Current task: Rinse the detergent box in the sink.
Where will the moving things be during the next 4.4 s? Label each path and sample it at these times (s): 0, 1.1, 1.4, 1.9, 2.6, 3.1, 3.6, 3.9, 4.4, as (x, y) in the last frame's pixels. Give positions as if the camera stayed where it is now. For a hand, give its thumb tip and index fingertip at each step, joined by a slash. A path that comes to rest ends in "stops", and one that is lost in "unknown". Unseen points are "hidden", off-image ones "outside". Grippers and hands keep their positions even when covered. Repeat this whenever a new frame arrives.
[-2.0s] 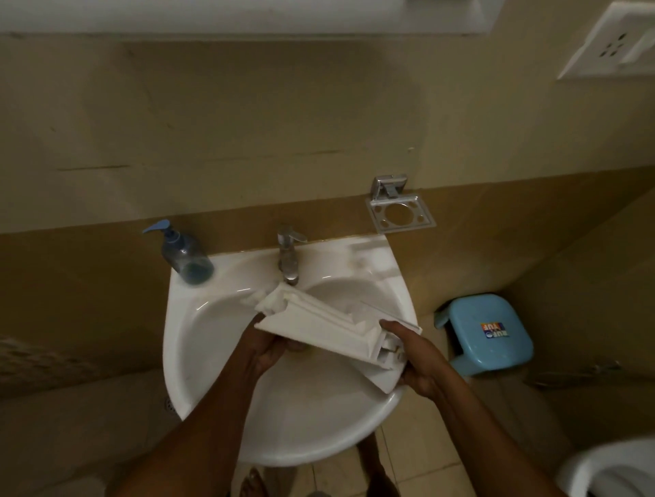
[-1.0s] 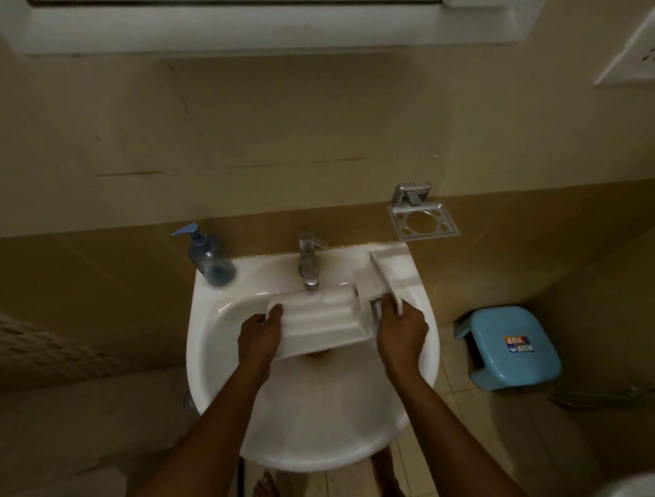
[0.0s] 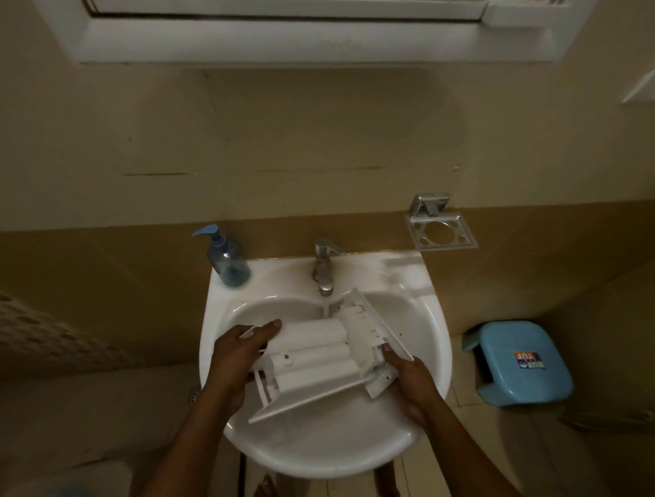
white Whirlpool detergent drawer: (322, 359) (329, 348) (316, 366) (310, 376) (308, 373) (323, 380) (341, 375) stops
left hand: (280, 326)/(273, 329) (313, 373)/(294, 383) (281, 399)/(270, 406) (294, 395)/(278, 410) (277, 394)/(270, 418) (294, 381)/(252, 398) (313, 377)/(263, 371) (310, 383)/(271, 372) (322, 393)/(290, 361)
right hand: (386, 349)/(377, 350) (349, 290)/(348, 285) (344, 300)/(336, 286) (337, 304)/(329, 304) (316, 330)/(311, 331) (333, 317)/(331, 320) (316, 315)/(313, 310) (305, 331)/(297, 339) (319, 314)/(318, 308)

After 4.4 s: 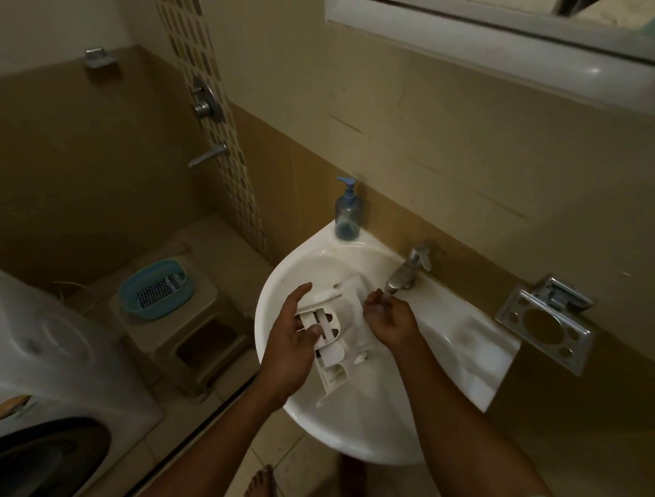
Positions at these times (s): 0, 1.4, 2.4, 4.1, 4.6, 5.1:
white Whirlpool detergent drawer: (333, 333) (299, 328) (328, 296) hidden hidden (332, 297)
left hand: (314, 329)/(312, 286) (242, 328)/(214, 292) (291, 332)/(300, 327) unknown
right hand: (370, 298)/(373, 292) (357, 302)/(360, 303) (346, 354)/(338, 306) unknown

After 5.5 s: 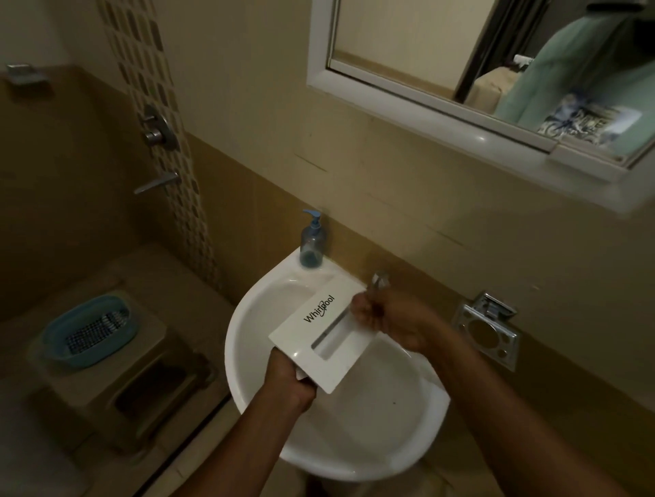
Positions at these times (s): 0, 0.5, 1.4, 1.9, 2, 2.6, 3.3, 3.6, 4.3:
white Whirlpool detergent drawer: (327, 333) (327, 337) (313, 319) (306, 310) (319, 304) (324, 336) (308, 316) (310, 323) (307, 378)
right hand: (364, 301)/(362, 302) (359, 320)/(352, 318) unknown

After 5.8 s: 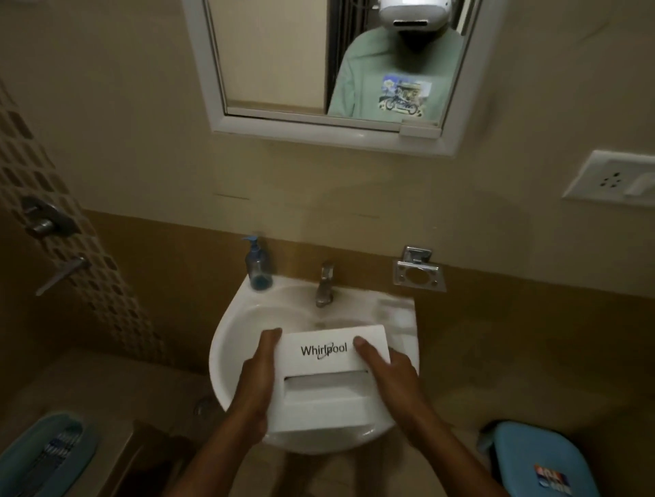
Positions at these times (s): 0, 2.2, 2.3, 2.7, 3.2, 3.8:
white Whirlpool detergent drawer: (327, 377) hidden (313, 310) (304, 307) (278, 294) (258, 260)

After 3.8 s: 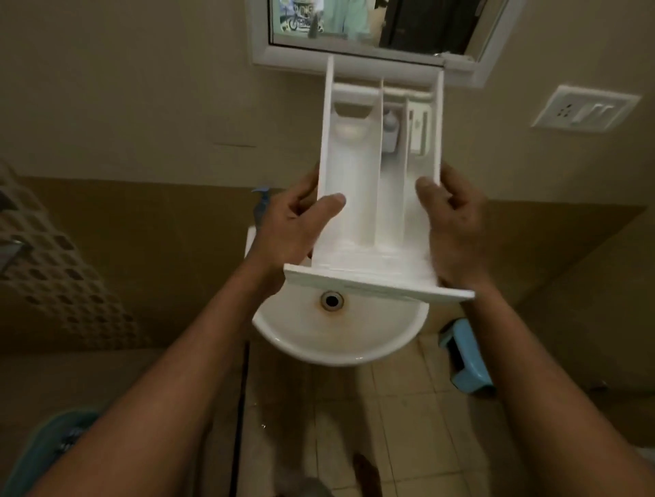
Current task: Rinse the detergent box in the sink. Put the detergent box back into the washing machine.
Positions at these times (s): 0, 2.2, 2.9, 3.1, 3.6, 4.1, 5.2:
white Whirlpool detergent drawer: (377, 190) (356, 239) (366, 401) outside hidden hidden hidden
left hand: (335, 206)/(342, 193) (324, 257)/(315, 223) (342, 439)/(322, 455) outside unknown
right hand: (414, 189)/(404, 180) (380, 242)/(377, 233) (400, 396)/(382, 386) outside outside unknown

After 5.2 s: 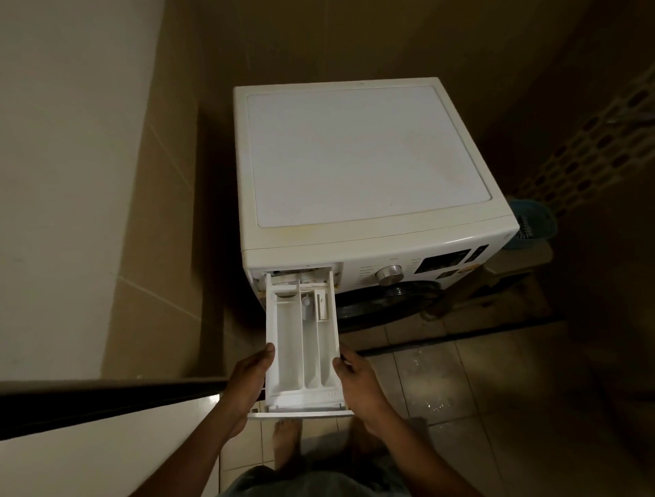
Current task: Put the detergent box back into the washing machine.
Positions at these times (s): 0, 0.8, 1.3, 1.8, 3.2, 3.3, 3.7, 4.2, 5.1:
white Whirlpool detergent drawer: (302, 348) (302, 343) (304, 337) (306, 326) (298, 284) (298, 282) (293, 272) (296, 274) (302, 308)
left hand: (272, 346)/(274, 351) (272, 342)/(277, 346) (273, 329)/(276, 336) (277, 309)/(277, 318) (252, 267)/(273, 273) (252, 258)/(273, 267) (252, 238)/(272, 247) (271, 265)/(285, 273) (280, 345)/(294, 338)
right hand: (336, 362)/(329, 351) (337, 352)/(328, 340) (338, 339)/(333, 326) (339, 325)/(331, 331) (328, 270)/(311, 273) (327, 262)/(310, 267) (319, 245)/(307, 253) (320, 266)/(307, 273) (328, 343)/(318, 335)

